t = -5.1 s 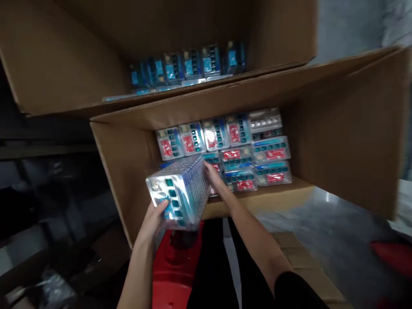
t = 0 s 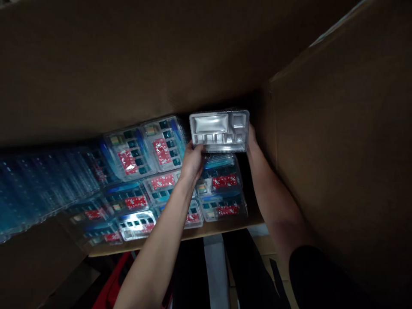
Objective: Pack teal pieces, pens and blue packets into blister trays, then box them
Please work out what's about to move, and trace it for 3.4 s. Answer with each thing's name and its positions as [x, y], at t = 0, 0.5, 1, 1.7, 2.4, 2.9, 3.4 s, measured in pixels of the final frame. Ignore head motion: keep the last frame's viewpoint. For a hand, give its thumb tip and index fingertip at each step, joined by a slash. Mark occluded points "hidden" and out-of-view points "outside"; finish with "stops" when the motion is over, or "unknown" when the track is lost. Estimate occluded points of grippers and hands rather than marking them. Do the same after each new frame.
stack of empty clear blister trays: [220, 131] [221, 134] [148, 186] [81, 156] stops
left hand: [204, 148]/[199, 142] [203, 151]/[199, 143] [140, 219]/[139, 201] [65, 187]/[74, 176] [180, 209]/[190, 195] [185, 204]/[192, 194] [7, 282]/[22, 262]

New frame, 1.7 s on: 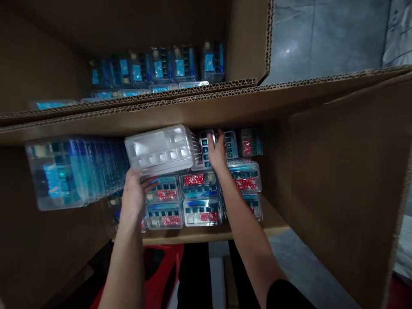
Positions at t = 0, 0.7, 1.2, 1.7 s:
left hand: [143, 170]/[144, 164] [223, 198]/[233, 188] [221, 197]/[226, 191] [90, 236]/[94, 225]
right hand: [206, 134]/[212, 129] [237, 158]/[239, 161] [241, 154]/[240, 157] [209, 192]/[204, 187]

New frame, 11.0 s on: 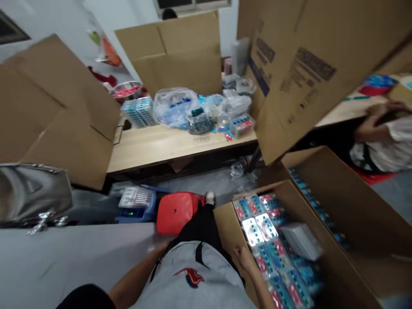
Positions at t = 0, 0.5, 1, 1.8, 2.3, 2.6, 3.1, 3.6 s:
stack of filled blister trays with blue packets: [145, 111] [145, 111] [145, 111] [151, 107] [147, 102] [152, 108] [148, 119] [150, 128]
right hand: [234, 248]/[234, 251] [216, 180]/[215, 181] [194, 157]/[197, 160] [148, 102]/[154, 105] [151, 104]/[152, 108] [150, 105]/[153, 108] [144, 112]/[148, 118] [150, 124]/[155, 128]

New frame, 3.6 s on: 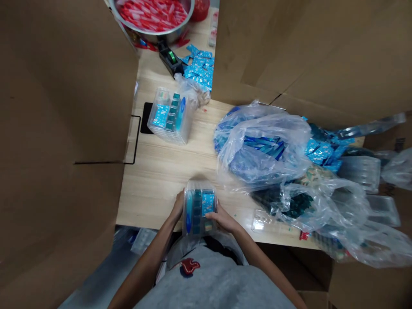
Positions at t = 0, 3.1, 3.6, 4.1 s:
stack of filled blister trays with blue packets: [200, 209] hidden outside outside
right hand: [205, 216]/[205, 195] outside outside outside

